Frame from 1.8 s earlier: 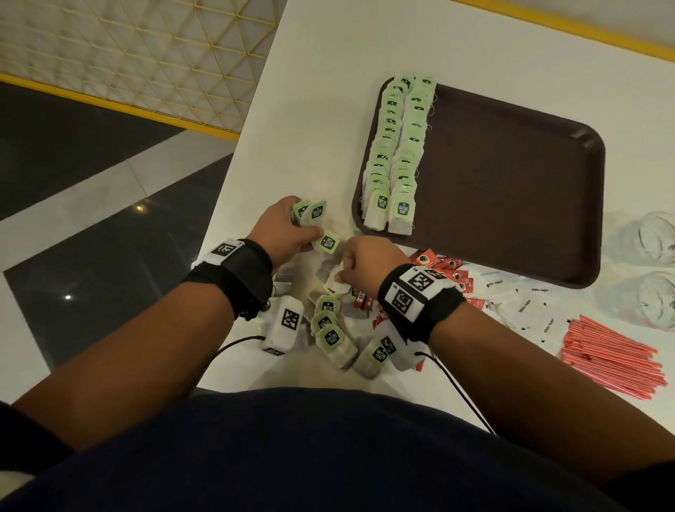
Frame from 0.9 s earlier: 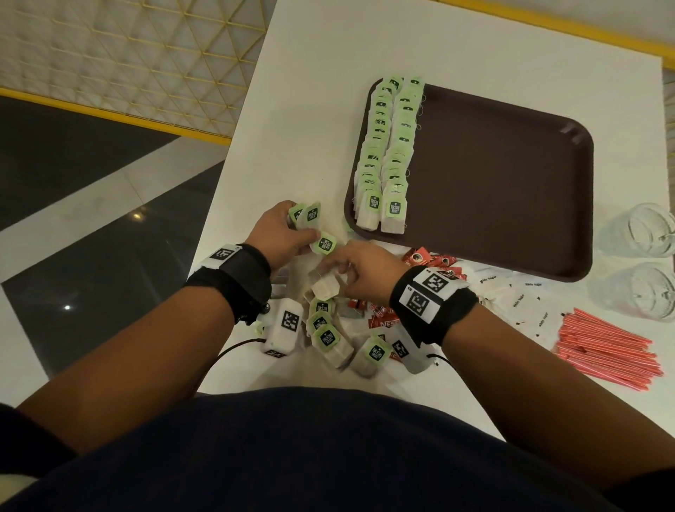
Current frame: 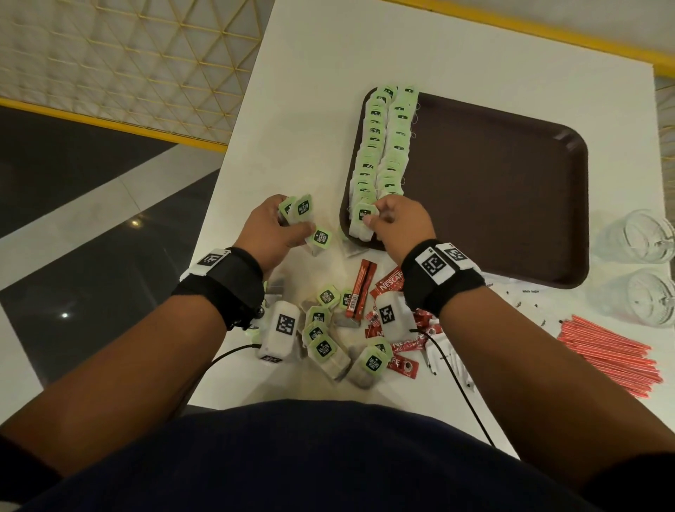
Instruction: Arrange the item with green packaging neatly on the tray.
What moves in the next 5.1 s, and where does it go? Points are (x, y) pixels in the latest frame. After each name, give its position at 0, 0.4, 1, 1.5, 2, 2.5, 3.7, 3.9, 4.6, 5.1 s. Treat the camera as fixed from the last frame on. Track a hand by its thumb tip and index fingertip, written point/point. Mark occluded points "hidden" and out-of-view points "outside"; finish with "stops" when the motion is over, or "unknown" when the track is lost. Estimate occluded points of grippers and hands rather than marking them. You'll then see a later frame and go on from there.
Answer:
small stack of green-tagged tea bags: (297, 209) (306, 200) (375, 142) (391, 97) (389, 94) (404, 96) (416, 103) (432, 114) (426, 112) (426, 112)
green-tagged tea bag: (321, 239) (329, 232) (386, 188) (445, 106) (429, 103) hidden (436, 89) (436, 89) hidden hidden
left hand: (314, 228)/(303, 211) (320, 219)/(312, 202) (392, 168)/(396, 147) (391, 99)/(394, 105) (390, 93)/(385, 98) (402, 96)/(397, 103) (406, 99)/(403, 98) (394, 98)/(395, 101) (365, 141)/(368, 143) (288, 257)/(286, 251)
right hand: (365, 215)/(371, 209) (366, 214)/(371, 197) (390, 190)/(397, 187) (450, 101)/(459, 103) (433, 97)/(441, 103) (408, 103)/(416, 105) (420, 115)/(423, 117) (438, 123)/(437, 125) (416, 140)/(423, 148) (326, 311)/(326, 283)

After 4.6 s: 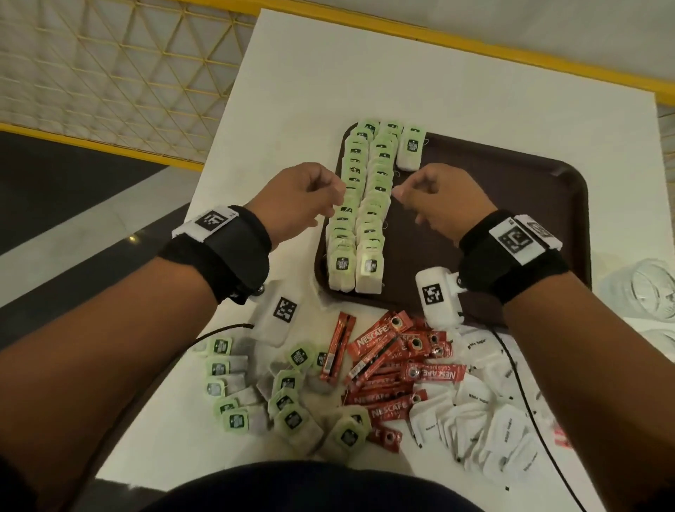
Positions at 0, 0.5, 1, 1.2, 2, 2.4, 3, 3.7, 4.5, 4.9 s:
bunch of green-tagged tea bags: (227, 369) (227, 369) (232, 363) (236, 359) (263, 303) (320, 258) (380, 208) (388, 173) (369, 160) (374, 156)
bunch of green-tagged tea bags: (290, 403) (290, 403) (289, 384) (289, 372) (325, 330) (345, 289) (392, 218) hidden hidden hidden
green-tagged tea bag: hidden hidden hidden hidden hidden hidden hidden (406, 169) (409, 160) (416, 152)
left hand: (337, 189)/(342, 190) (252, 316)/(252, 308) (235, 384)/(240, 323) (240, 370)/(237, 330) (268, 303)/(262, 289) (326, 261)/(323, 256) (391, 226)/(387, 196) (388, 172)/(380, 159) (366, 157)/(359, 149) (375, 156)/(368, 148)
right hand: (395, 187)/(404, 193) (293, 380)/(296, 344) (280, 421)/(279, 364) (279, 395)/(284, 358) (316, 332)/(319, 325) (341, 291)/(344, 278) (387, 209)/(404, 190) (409, 173)/(419, 174) (411, 157)/(419, 163) (388, 174)/(397, 181)

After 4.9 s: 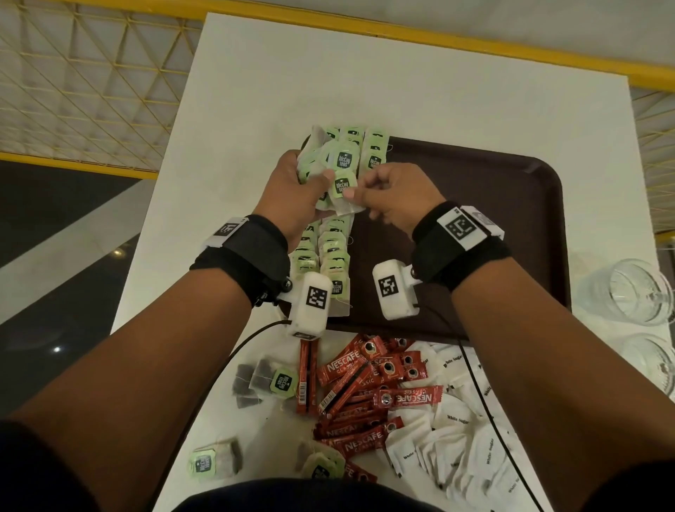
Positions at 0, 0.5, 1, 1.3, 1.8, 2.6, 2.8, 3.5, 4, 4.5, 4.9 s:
bunch of green-tagged tea bags: (329, 171) (313, 175) (313, 181) (327, 184) (305, 191) (326, 194) (323, 193) (300, 205) (302, 208) (314, 222) (326, 227)
green-tagged tea bag: (344, 192) (372, 186) (369, 183) hidden hidden hidden hidden hidden hidden hidden hidden
green-tagged tea bag: hidden (324, 171) (326, 179) (343, 182) (368, 192) hidden hidden hidden hidden hidden hidden
green-tagged tea bag: hidden hidden hidden hidden (313, 180) (338, 185) (333, 185) (381, 200) (367, 200) hidden hidden
left hand: (330, 172)/(322, 163) (310, 176)/(302, 167) (311, 184)/(303, 175) (323, 187)/(314, 177) (309, 191)/(301, 182) (318, 184)/(321, 185) (312, 186)/(317, 185) (294, 192)/(301, 190) (296, 195)/(300, 193) (327, 208)/(321, 204) (335, 220)/(328, 213)
right hand: (345, 190)/(357, 195) (378, 190)/(381, 191) (366, 164)/(377, 179) (345, 180)/(358, 182) (368, 188)/(381, 188) (343, 189)/(358, 186) (354, 188)/(363, 180) (374, 192)/(383, 189) (363, 192)/(378, 200) (335, 202)/(347, 200) (343, 221)/(349, 219)

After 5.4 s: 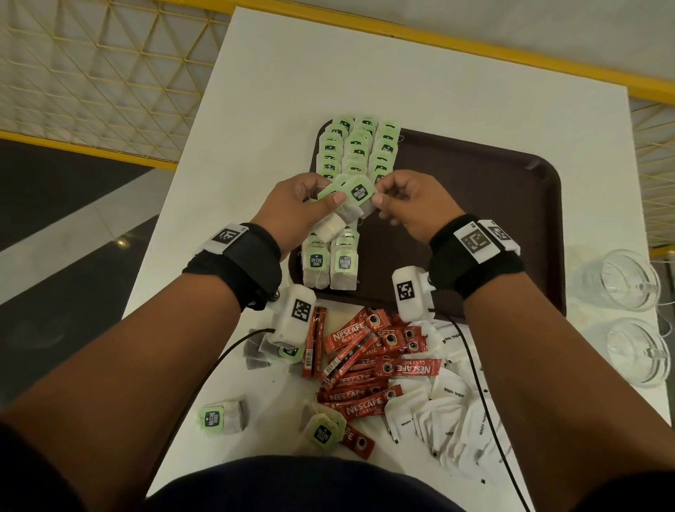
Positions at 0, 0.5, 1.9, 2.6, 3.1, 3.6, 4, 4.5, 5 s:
bunch of green-tagged tea bags: (340, 205) (320, 202) (329, 214) (338, 220) (336, 228) (343, 241) (362, 222) (372, 229) (371, 228)
green-tagged tea bag: (359, 196) (384, 195) hidden hidden hidden hidden hidden hidden hidden
green-tagged tea bag: hidden (325, 190) (381, 202) hidden hidden hidden hidden hidden hidden
green-tagged tea bag: hidden hidden (333, 206) (345, 212) (373, 214) (375, 212) hidden hidden hidden
left hand: (344, 193)/(340, 197) (327, 186)/(323, 194) (333, 199)/(338, 194) (358, 209)/(351, 198) (339, 212)/(337, 202) (363, 229)/(351, 193) (364, 216)/(348, 188) (304, 208)/(306, 206) (301, 191)/(309, 200)
right hand: (373, 195)/(374, 197) (389, 207)/(393, 207) (391, 207)/(390, 208) (355, 220)/(358, 222) (378, 218)/(382, 222) (355, 243)/(352, 241) (374, 235)/(377, 234) (382, 215)/(387, 226) (409, 159)/(400, 172)

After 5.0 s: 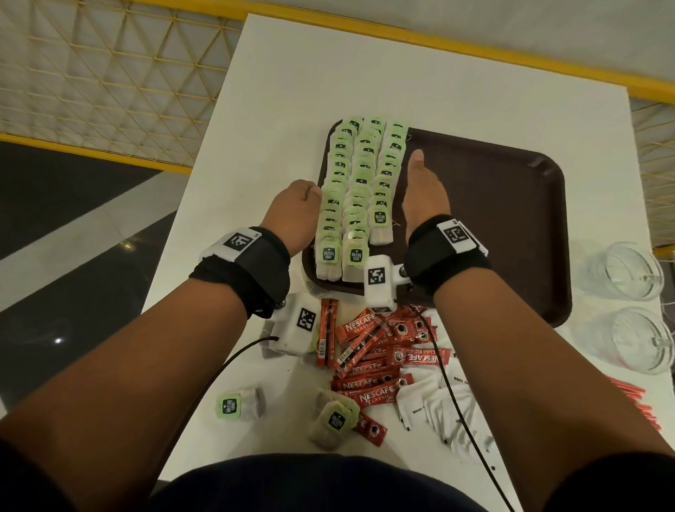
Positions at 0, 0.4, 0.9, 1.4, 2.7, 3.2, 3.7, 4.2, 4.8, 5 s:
green-tagged tea bag: hidden hidden hidden (207, 341) (224, 328) (251, 348) (271, 348) (269, 348) (261, 341) (252, 326)
green-tagged tea bag: hidden hidden hidden (293, 340) (271, 341) (307, 322) (330, 325) (323, 324) (324, 319) (316, 317)
green-tagged tea bag: hidden hidden hidden (278, 339) (278, 339) (278, 339) hidden hidden (261, 347) (256, 330)
left hand: (315, 186)/(322, 196) (321, 182)/(329, 192) (322, 178)/(327, 188) (265, 279)/(264, 279) (229, 324)/(216, 318) (264, 342)/(259, 332) (274, 360)/(282, 320) (267, 358)/(270, 330) (259, 350)/(270, 323) (259, 331)/(259, 324)
right hand: (419, 155)/(409, 169) (422, 129)/(409, 150) (417, 130)/(408, 148) (318, 313)/(324, 309) (271, 351)/(280, 328) (297, 330)/(304, 304) (328, 332)/(323, 306) (328, 331)/(331, 319) (328, 323)/(333, 315) (322, 320)/(327, 315)

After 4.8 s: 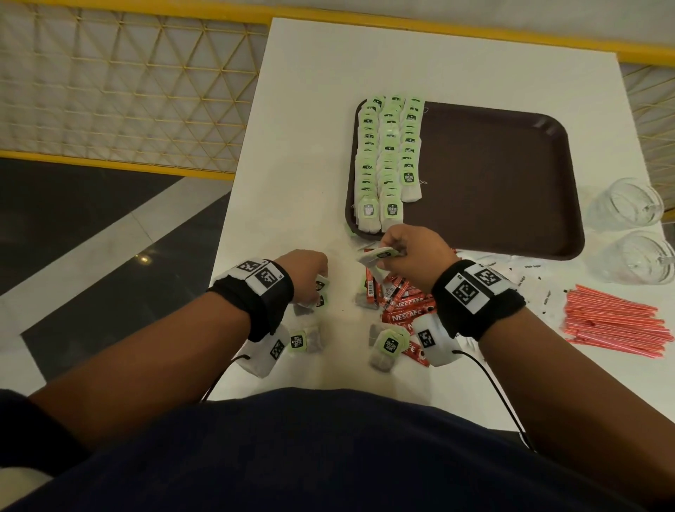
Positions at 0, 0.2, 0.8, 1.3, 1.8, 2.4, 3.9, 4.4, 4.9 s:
green-tagged tea bag: (320, 284) (312, 270) (363, 244) (381, 198) (364, 190) (368, 182) (400, 189) (390, 193) (401, 194)
green-tagged tea bag: (377, 254) (371, 252) (370, 222) (413, 188) (413, 194) hidden hidden hidden hidden
green-tagged tea bag: (311, 302) (306, 287) (355, 254) (399, 224) (380, 214) (389, 201) hidden (410, 211) (413, 209)
left hand: (316, 295)/(322, 274) (317, 277)/(314, 274) (366, 217)/(369, 217) (395, 221)/(393, 199) (377, 210)/(369, 191) (384, 197)/(373, 182) (407, 199)/(394, 199) (375, 197)/(378, 197) (387, 198)/(385, 195)
right hand: (377, 262)/(382, 254) (374, 258)/(377, 253) (375, 224)/(377, 225) (411, 194)/(416, 194) (413, 195)/(419, 189) (402, 187)/(405, 195) (401, 194)/(405, 193) (418, 208)/(424, 207) (416, 195)/(420, 203)

